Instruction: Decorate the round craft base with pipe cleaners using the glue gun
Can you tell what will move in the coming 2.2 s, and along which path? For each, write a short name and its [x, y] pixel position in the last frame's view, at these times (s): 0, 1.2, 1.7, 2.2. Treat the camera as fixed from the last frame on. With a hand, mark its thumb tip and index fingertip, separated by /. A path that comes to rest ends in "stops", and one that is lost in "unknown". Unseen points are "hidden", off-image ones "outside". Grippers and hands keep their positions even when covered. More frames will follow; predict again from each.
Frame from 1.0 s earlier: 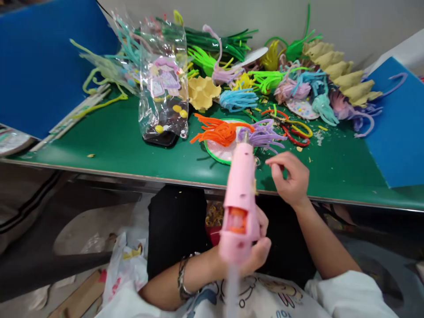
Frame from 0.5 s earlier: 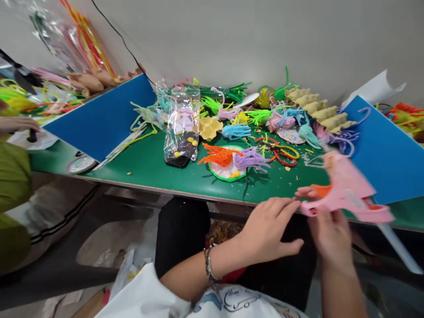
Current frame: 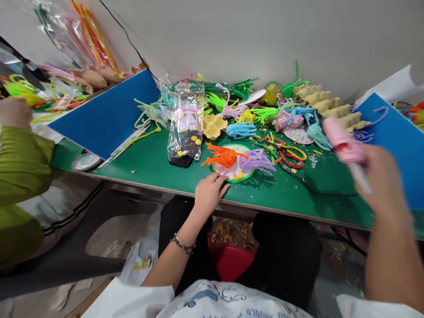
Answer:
pink hot glue gun: [343, 143] [296, 168] stops
clear plastic bag of craft pieces: [186, 124] [179, 113] [173, 139] [196, 162]
yellow pom-pom: [180, 153] [176, 152] [132, 180] [148, 174]
yellow pom-pom: [194, 139] [190, 137] [154, 175] [166, 175]
yellow pom-pom: [198, 141] [192, 142] [161, 173] [174, 174]
left hand: [226, 185]/[226, 179] [162, 119]/[161, 109] [132, 138]/[144, 129] unknown
right hand: [338, 163]/[337, 161] [309, 159]/[302, 149] [256, 139]/[250, 104] [271, 153]/[258, 167]

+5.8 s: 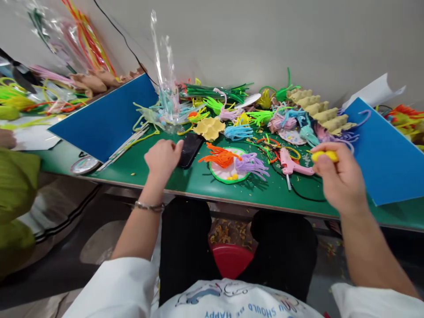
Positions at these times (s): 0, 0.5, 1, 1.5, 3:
yellow pom-pom: [318, 156] [238, 210] [248, 207] hidden hidden
left hand: [186, 143]/[179, 152] [238, 192]/[254, 194] [253, 190]/[252, 196] [220, 184]/[220, 172] [220, 182]/[222, 175]
right hand: [314, 156]/[305, 154] [239, 207]/[236, 203] [247, 208]/[240, 190] [306, 172]/[303, 163] [303, 170]/[298, 167]

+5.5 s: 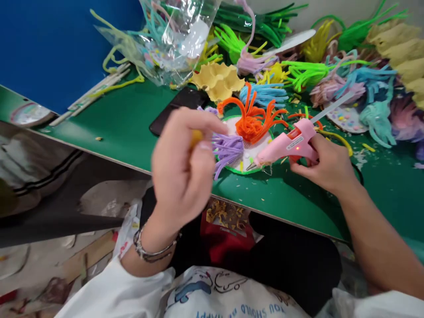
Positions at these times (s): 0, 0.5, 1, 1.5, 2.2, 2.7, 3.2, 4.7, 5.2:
pink hot glue gun: [291, 145] [293, 146] [296, 144] [300, 140] [303, 139] [309, 132] [308, 132] [312, 133] [312, 135]
yellow pom-pom: [196, 138] [217, 155] [233, 168] [235, 172] [240, 168] [243, 166] stops
left hand: [228, 163]/[245, 153] [230, 156]/[243, 162] [235, 171]/[246, 143] [242, 173]/[233, 176] [230, 167]/[231, 168] [241, 168]/[239, 165] [239, 168]/[246, 158] [243, 176]/[247, 165] [238, 179]/[259, 166]
right hand: [289, 160]/[296, 149] [288, 160]/[299, 151] [288, 157]/[297, 145] [290, 155]/[296, 140] [296, 153]/[299, 139] [294, 149]/[306, 136] [294, 146]/[309, 138] [300, 150]/[311, 136] [299, 150]/[312, 137]

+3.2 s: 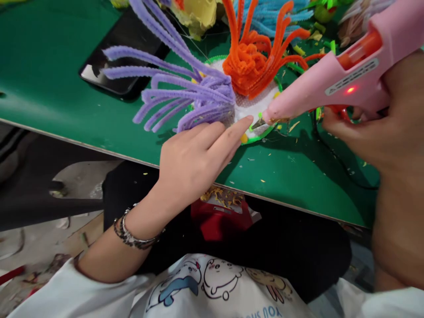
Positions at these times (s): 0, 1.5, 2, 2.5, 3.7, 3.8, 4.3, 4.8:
pink hot glue gun: [348, 75] [352, 79] [353, 81] [350, 79] [339, 80] [338, 81] [333, 81] [334, 82]
round craft base with orange and purple pipe cleaners: [238, 99] [238, 99] [238, 99] [238, 99] [238, 99] [238, 99] [241, 95] [250, 98]
yellow pom-pom: hidden hidden hidden hidden [225, 128] [231, 132] [257, 137] [267, 137]
left hand: [233, 138]/[244, 124] [238, 150]/[246, 131] unknown
right hand: [321, 102]/[343, 90] [328, 108]/[344, 88] [328, 109]/[346, 89] [327, 107]/[340, 85] [324, 109]/[337, 96] [323, 109]/[337, 96] [320, 111]/[329, 91] [326, 112]/[335, 88]

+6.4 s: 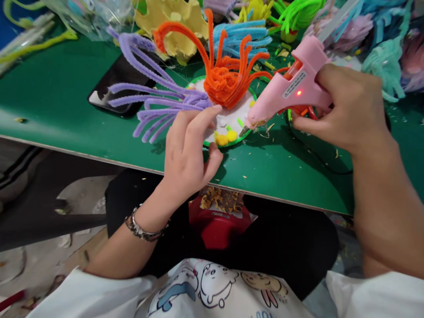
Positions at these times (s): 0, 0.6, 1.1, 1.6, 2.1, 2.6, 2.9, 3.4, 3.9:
yellow pom-pom: hidden [207, 143] [212, 140] [217, 138] [229, 135] [236, 131] stops
left hand: [217, 142]/[228, 109] [218, 143]/[224, 104] [210, 143]/[244, 125] [226, 137]/[239, 109] [235, 134]/[239, 126] [243, 130]/[237, 129] [239, 133]/[237, 133] [228, 136]/[234, 137] [231, 139]/[240, 129]
right hand: [292, 112]/[296, 91] [294, 107]/[298, 94] [298, 107]/[297, 92] [295, 106]/[295, 90] [297, 101]/[295, 76] [302, 99]/[301, 70] [300, 102]/[299, 75] [300, 103]/[301, 69] [299, 103]/[299, 73]

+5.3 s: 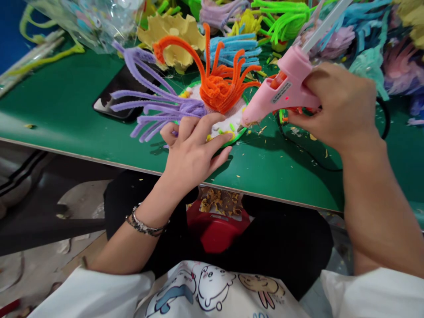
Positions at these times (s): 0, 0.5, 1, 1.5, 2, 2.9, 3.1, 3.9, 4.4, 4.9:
pink hot glue gun: [282, 89] [289, 87] [342, 42] outside outside outside stops
round craft base with orange and purple pipe cleaners: [213, 112] [212, 112] [215, 113] [217, 113] [212, 118] [214, 117] [214, 116] [220, 124] [217, 129] [217, 128]
left hand: [227, 147]/[230, 139] [217, 141]/[219, 126] [222, 140]/[223, 142] [215, 134]/[218, 139] [205, 141]/[212, 131] [159, 120]/[170, 115] [164, 112]/[176, 114] [162, 96]/[177, 98] [169, 88]/[185, 70] [194, 92]/[207, 94]
right hand: [287, 110]/[284, 84] [287, 109]/[292, 84] [313, 87]/[331, 68] [366, 122]/[394, 112] [409, 155]/[411, 150] [315, 130]/[296, 130] [272, 106]/[258, 102] [254, 119]/[253, 115] [276, 138]/[275, 141] [288, 125]/[283, 130]

